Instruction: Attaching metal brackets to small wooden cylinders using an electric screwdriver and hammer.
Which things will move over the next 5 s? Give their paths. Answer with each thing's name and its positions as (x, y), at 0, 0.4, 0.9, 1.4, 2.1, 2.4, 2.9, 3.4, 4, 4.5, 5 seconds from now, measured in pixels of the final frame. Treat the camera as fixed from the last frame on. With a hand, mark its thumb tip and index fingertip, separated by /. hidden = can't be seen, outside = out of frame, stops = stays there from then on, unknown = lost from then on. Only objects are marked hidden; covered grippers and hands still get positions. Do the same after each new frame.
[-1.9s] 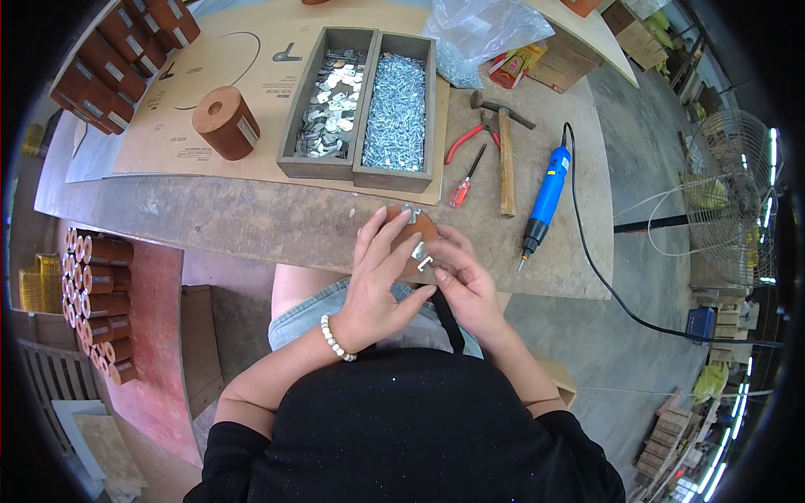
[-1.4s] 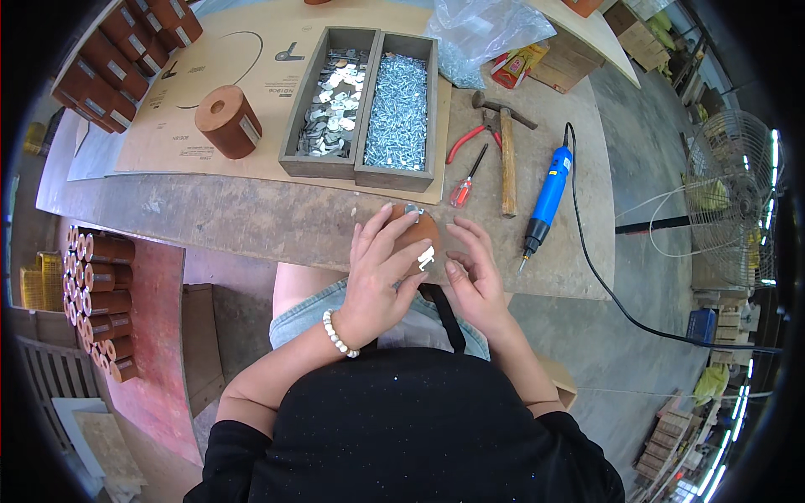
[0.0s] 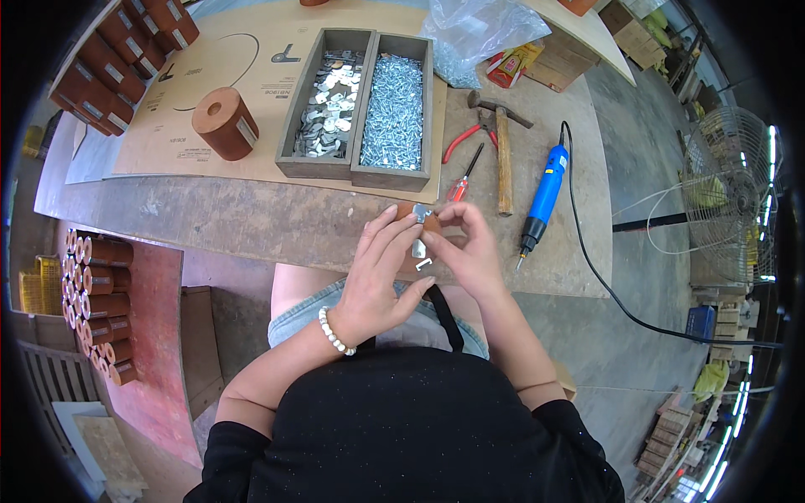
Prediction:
brown wooden cylinder with metal brackets: (413, 239) (414, 235) (411, 238) (399, 236) (393, 234) (392, 232) (390, 238) (375, 214) (372, 213) (372, 215) (370, 220)
wooden-handled hammer: (503, 147) (503, 147) (524, 148) (530, 281) (492, 267) (492, 255) (507, 133) (503, 147) stops
left hand: (420, 278)/(418, 226) (420, 253)/(407, 202) (413, 233)/(407, 192) (401, 229)/(389, 202) (394, 226)/(374, 200) (393, 224)/(373, 198) (409, 261)/(386, 225) (381, 243)/(379, 212) (376, 246)/(386, 211) (378, 251)/(370, 211) (374, 261)/(360, 221)
right hand: (424, 235)/(436, 215) (471, 188)/(484, 176) (516, 167)/(526, 164) (544, 330)/(559, 290) (507, 328)/(512, 283) (509, 309)/(518, 265) (502, 139)/(498, 145) (446, 212)/(438, 185) (423, 235)/(416, 191) (412, 272)/(403, 239) (424, 238)/(429, 198)

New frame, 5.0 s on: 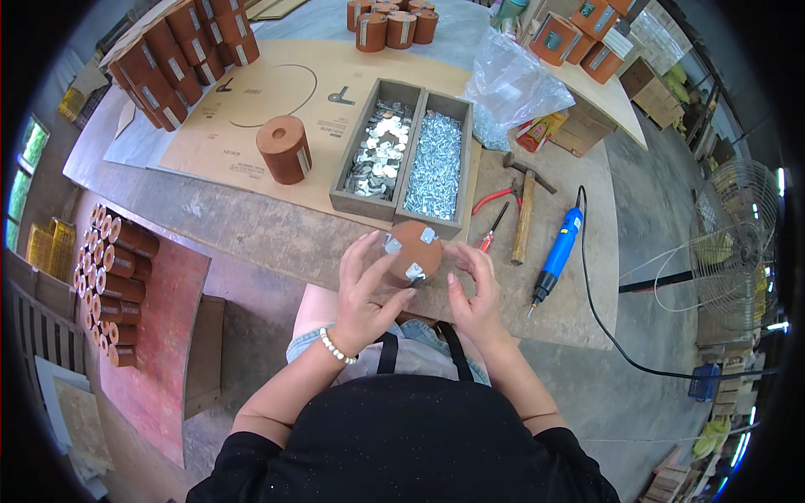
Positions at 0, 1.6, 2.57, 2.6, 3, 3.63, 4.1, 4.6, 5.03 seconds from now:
brown wooden cylinder with metal brackets: (411, 254) (381, 38) (378, 30) stops
brown wooden cylinder with metal brackets: (284, 150) (284, 150) (282, 147) (281, 146) (396, 251) (430, 271) (424, 270) (432, 262) (432, 262)
blue electric screwdriver: (558, 254) (558, 254) (558, 254) (558, 254) (558, 254) (558, 254) (556, 248) (619, 267) (647, 303)
left hand: (406, 292)/(400, 255) (390, 49)/(366, 33) (297, 160)/(272, 116) (294, 159)/(268, 117) (342, 235)/(378, 224) (432, 310)/(411, 239) (422, 301)/(403, 240) (422, 195)/(426, 185) (427, 191)/(427, 192)
right hand: (452, 277)/(461, 243) (451, 305)/(451, 303) (456, 273)/(458, 265) (456, 273)/(458, 264) (401, 295)/(435, 228) (426, 299)/(456, 251) (545, 249)/(570, 246) (610, 268)/(618, 232) (645, 305)/(663, 254)

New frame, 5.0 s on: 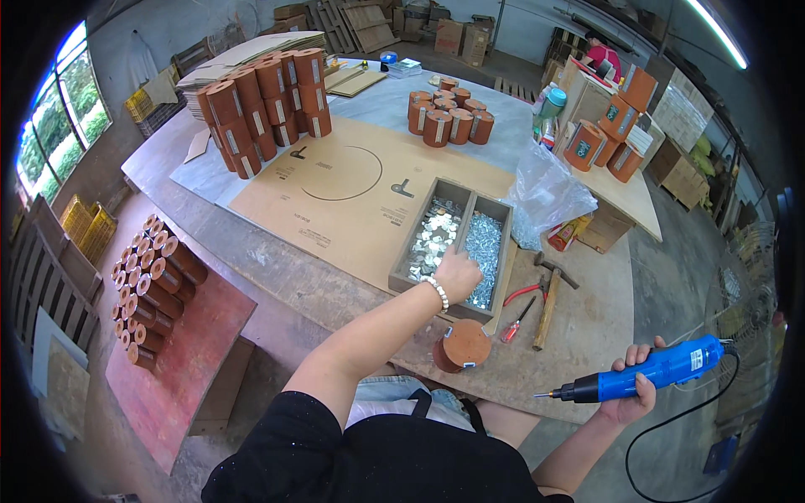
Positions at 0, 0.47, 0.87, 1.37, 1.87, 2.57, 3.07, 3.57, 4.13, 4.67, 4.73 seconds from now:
blue electric screwdriver: (643, 375) (639, 382) (633, 382) (631, 388) (623, 395) (625, 385) (629, 389) (629, 394) (628, 393) (624, 402) (623, 401)
small silver screw: hidden (498, 347) (496, 361) (496, 370) (495, 384) (509, 354) (512, 357) (513, 361) (509, 363) (506, 370) (505, 370)
small flat metal plate: hidden hidden hidden hidden hidden hidden hidden hidden (450, 266) (472, 363) (469, 363)
left hand: (468, 282)/(468, 283) (493, 350)/(492, 343) (494, 366)/(493, 356) (491, 374)/(494, 367) (488, 387)/(488, 377) (437, 251)/(440, 247) (434, 249)/(438, 243) (431, 246)/(440, 241) (447, 275)/(447, 269) (459, 369)/(469, 359) (460, 370)/(469, 357)
right hand: (640, 376)/(661, 333) (652, 384)/(678, 337) (633, 388)/(664, 338) (629, 402)/(668, 345) (607, 408)/(650, 350) (629, 388)/(662, 344) (631, 394)/(664, 349) (630, 397)/(664, 353) (631, 398)/(663, 352) (626, 408)/(661, 359) (625, 407)/(659, 357)

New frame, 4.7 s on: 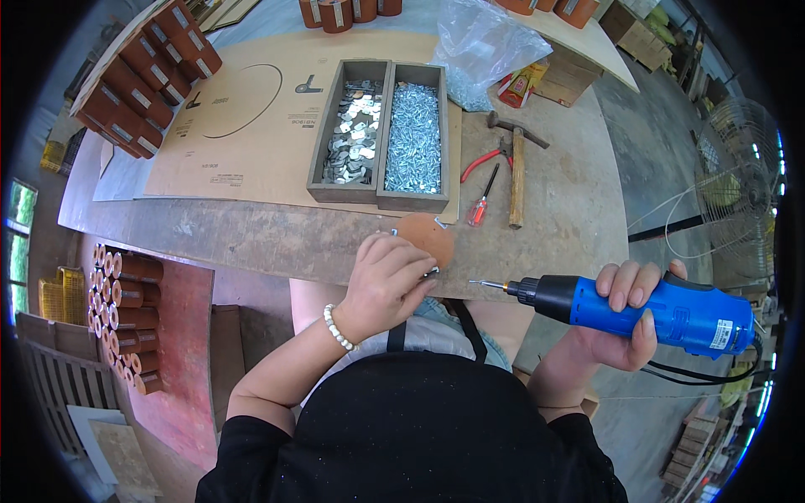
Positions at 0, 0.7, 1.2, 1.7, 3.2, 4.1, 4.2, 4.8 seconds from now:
blue electric screwdriver: (642, 311) (602, 271) (593, 265) (591, 270) (573, 211) (607, 231) (617, 245) (649, 284)
small silver screw: (474, 282) (427, 260) (427, 257) hidden hidden hidden hidden hidden
small flat metal plate: (431, 272) (431, 269) (432, 270) (432, 269) (433, 272) (433, 269) (431, 267) (401, 256)
left hand: (423, 281)/(428, 264) (426, 280)/(427, 259) (427, 279)/(425, 259) (427, 280)/(427, 261) (430, 279)/(426, 264) (431, 284)/(425, 256) (441, 282)/(421, 231) (416, 279)/(420, 197)
right hand: (647, 326)/(683, 251) (555, 274)/(610, 195) (520, 267)/(579, 192) (497, 273)/(555, 196) (456, 243)/(498, 177) (554, 238)/(602, 157) (576, 251)/(621, 173) (610, 291)/(654, 221)

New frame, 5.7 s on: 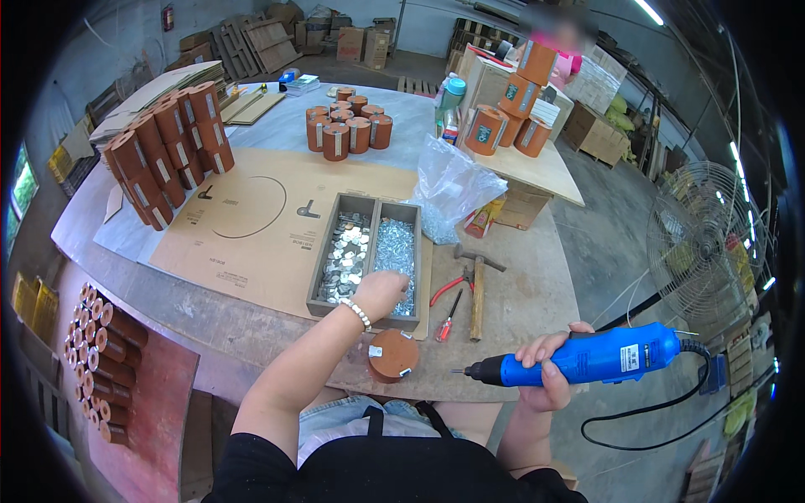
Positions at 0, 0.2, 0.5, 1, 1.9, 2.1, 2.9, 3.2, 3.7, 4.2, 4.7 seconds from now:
blue electric screwdriver: (582, 360) (582, 357) (575, 362) (577, 369) (595, 365) (590, 371) (570, 360) (576, 367) (582, 373) (577, 372) (571, 371)
small silver screw: hidden (428, 311) (437, 339) (441, 346) (438, 358) (437, 360) (426, 345) (437, 347) (444, 351) (439, 356) (437, 360)
left hand: (404, 298)/(400, 291) (422, 311)/(417, 309) (424, 338)/(430, 334) (429, 340)/(433, 339) (401, 348)/(405, 345) (427, 355)/(427, 351) (359, 262)/(358, 258) (347, 276)/(349, 274) (357, 279)/(361, 275) (401, 379)/(407, 364) (402, 374)/(405, 360)
right hand: (548, 363)/(578, 317) (558, 358)/(588, 309) (559, 366)/(597, 314) (564, 374)/(600, 321) (539, 379)/(587, 323) (568, 383)/(603, 321) (580, 372)/(607, 310) (582, 380)/(614, 320) (590, 386)/(621, 324) (584, 384)/(613, 322) (577, 383)/(599, 322)

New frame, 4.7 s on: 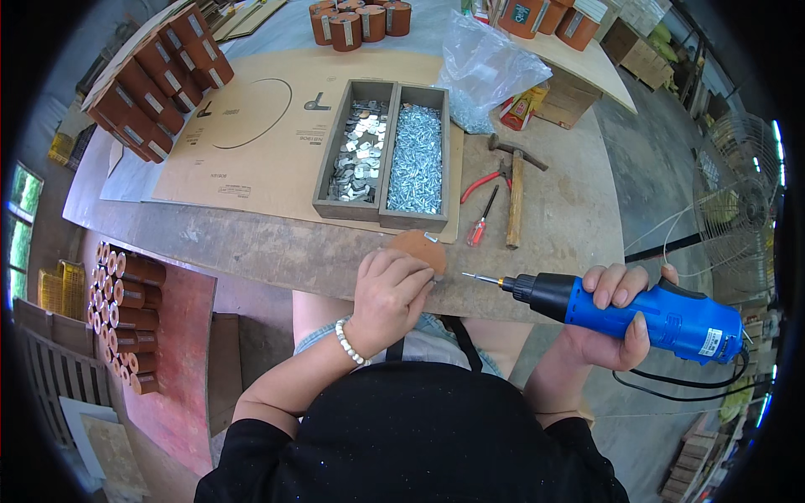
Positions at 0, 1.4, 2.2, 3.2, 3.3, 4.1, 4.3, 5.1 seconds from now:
blue electric screwdriver: (633, 314) (632, 313) (592, 283) (570, 268) (569, 266) (555, 251) (551, 248) (618, 292)
small silver screw: (468, 275) (473, 278) (425, 276) hidden hidden hidden hidden hidden
left hand: (425, 286)/(429, 270) (400, 280)/(415, 268) (424, 291)/(422, 275) stops
right hand: (639, 333)/(673, 256) (642, 325)/(674, 256) (553, 286)/(598, 208) (463, 279)/(510, 198) (460, 276)/(506, 198) unknown

